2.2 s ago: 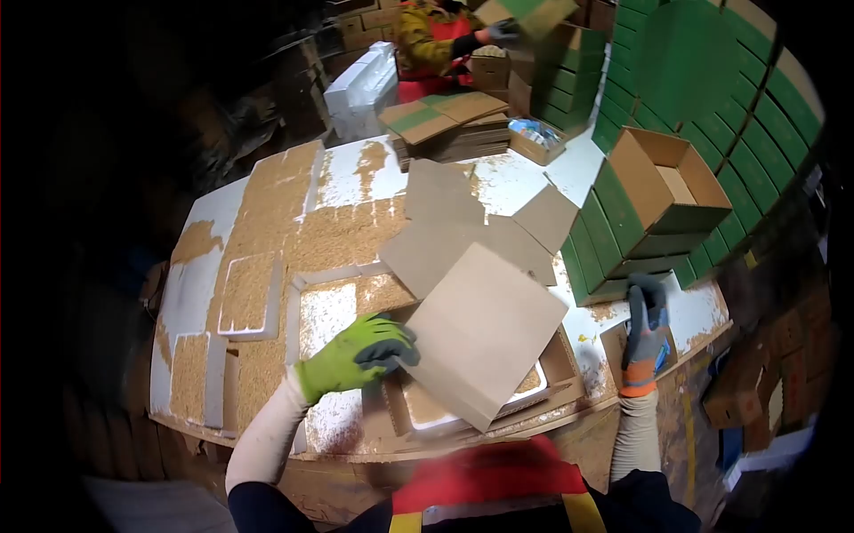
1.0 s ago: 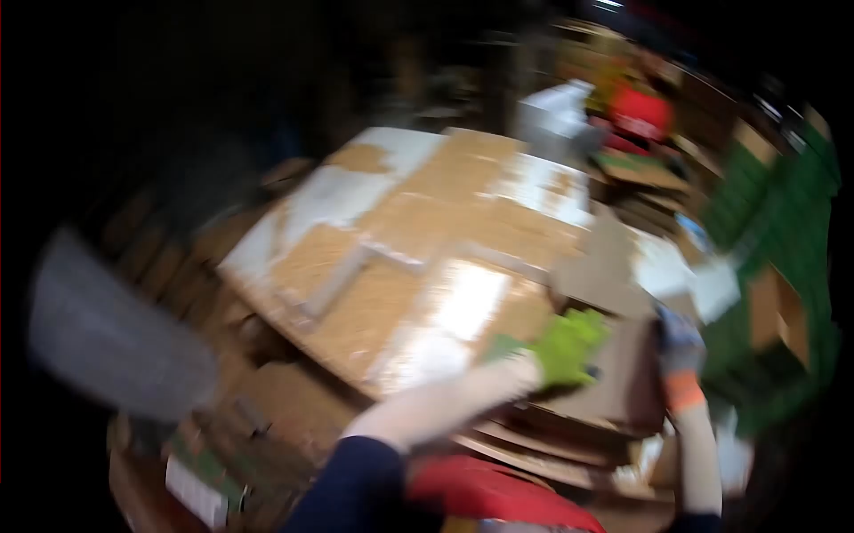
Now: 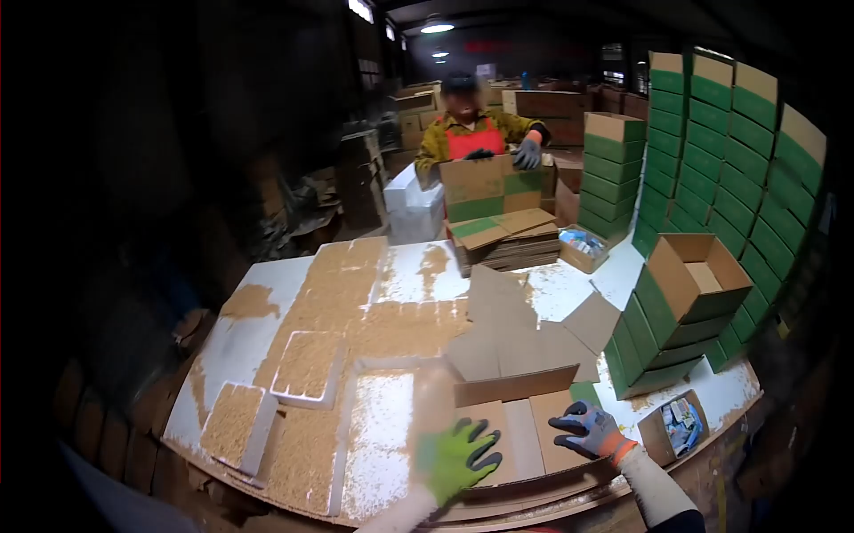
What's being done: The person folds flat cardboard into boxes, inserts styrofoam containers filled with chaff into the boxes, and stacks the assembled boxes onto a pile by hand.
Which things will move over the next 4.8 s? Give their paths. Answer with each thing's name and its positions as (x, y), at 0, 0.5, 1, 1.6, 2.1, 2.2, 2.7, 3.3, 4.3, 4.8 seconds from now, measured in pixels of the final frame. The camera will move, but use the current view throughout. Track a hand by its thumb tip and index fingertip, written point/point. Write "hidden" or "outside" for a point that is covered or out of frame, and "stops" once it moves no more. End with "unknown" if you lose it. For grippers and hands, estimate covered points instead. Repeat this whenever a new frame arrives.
green and brown cardboard box: (518, 433) (599, 341) (710, 258) (703, 253) stops
green and brown cardboard box: hidden (538, 450) (538, 450) (538, 450) (515, 444) (518, 440) (511, 388) (530, 417) (513, 402) (528, 405)
plain cardboard sheet: (522, 437) (595, 331) (716, 249) (719, 248) hidden hidden hidden hidden hidden hidden
left hand: (488, 459)/(487, 433) (533, 364)/(540, 356) (688, 264)/(668, 260) (493, 435)/(458, 424) (462, 525)/(469, 486) (454, 510)/(461, 477) (476, 394)/(470, 344) (549, 506)/(570, 456) (501, 433)/(500, 407) (479, 413)/(439, 403)
right hand: (559, 443)/(565, 417) (655, 336)/(652, 311) (724, 318)/(728, 306) (677, 390)/(679, 376) (605, 438)/(622, 422) (614, 428)/(627, 409) (583, 367)/(588, 344) (504, 366)/(510, 348) (507, 377)/(502, 326) (562, 368)/(568, 363)

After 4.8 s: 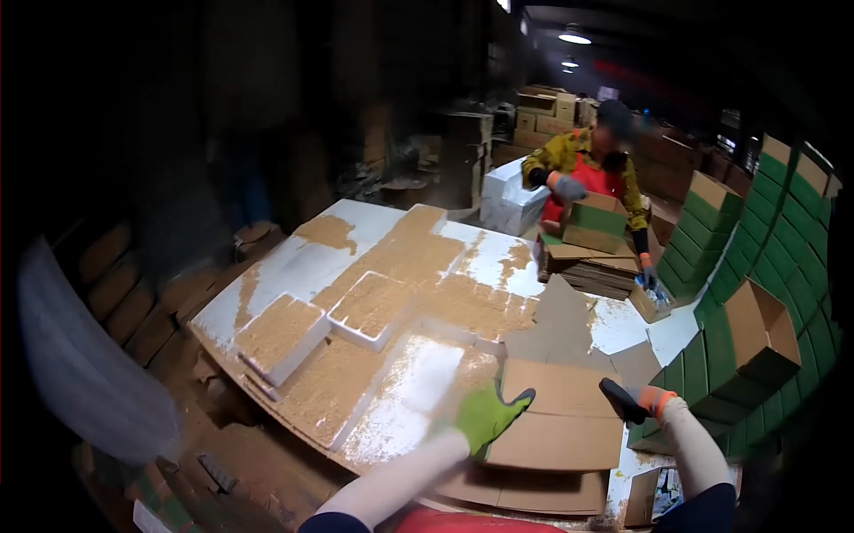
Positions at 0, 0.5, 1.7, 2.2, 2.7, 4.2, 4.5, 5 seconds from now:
green and brown cardboard box: (558, 416) (535, 438) (451, 422) (477, 432) (512, 445) (547, 428) stops
styrofoam tray filled with chaff: (282, 336) (282, 336) (312, 338) (399, 383) (520, 426) (548, 438) (548, 438) hidden
plain cardboard sheet: hidden hidden hidden hidden hidden (493, 319) (576, 326) (586, 392)
small blue packet: hidden hidden hidden hidden hidden (677, 478) (696, 449) (583, 389)
left hand: (532, 396)/(497, 377) (493, 422)/(469, 397) (483, 408)/(473, 396) unknown
right hand: (606, 390)/(610, 389) (579, 490)/(592, 456) (356, 327)/(353, 325) unknown

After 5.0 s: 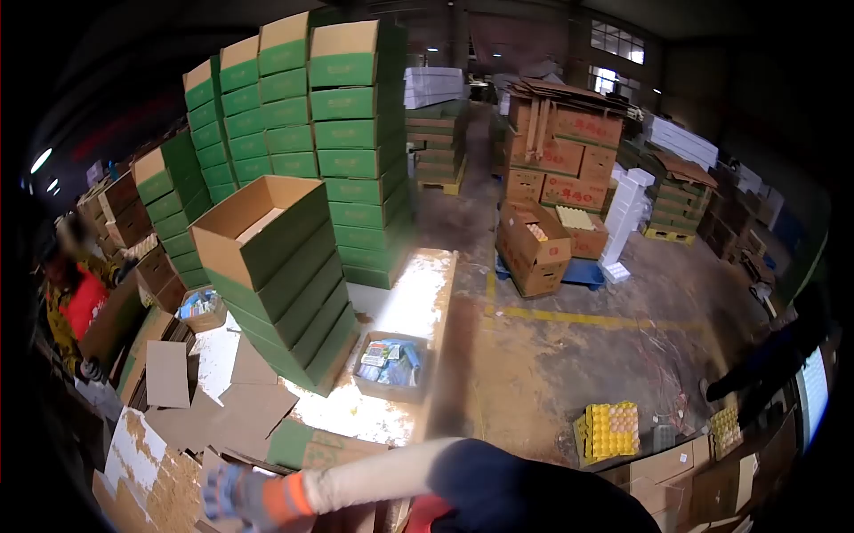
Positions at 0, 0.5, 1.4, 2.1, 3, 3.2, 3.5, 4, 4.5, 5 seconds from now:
green and brown cardboard box: (260, 506) (260, 506) (206, 458) (260, 203) hidden hidden hidden (90, 314) stops
green and brown cardboard box: (334, 460) (334, 460) (334, 460) (334, 460) (292, 518) (284, 529) (238, 500) (257, 502) (263, 489) (266, 495)
plain cardboard sheet: (220, 486) (283, 528) (199, 468) (257, 188) hidden hidden hidden hidden hidden hidden
left hand: (290, 508)/(274, 496) outside (199, 509)/(202, 488) (217, 243)/(222, 249) unknown
right hand: (242, 508)/(225, 496) (266, 485)/(247, 474) (219, 406)/(212, 386) (339, 209)/(337, 201) unknown

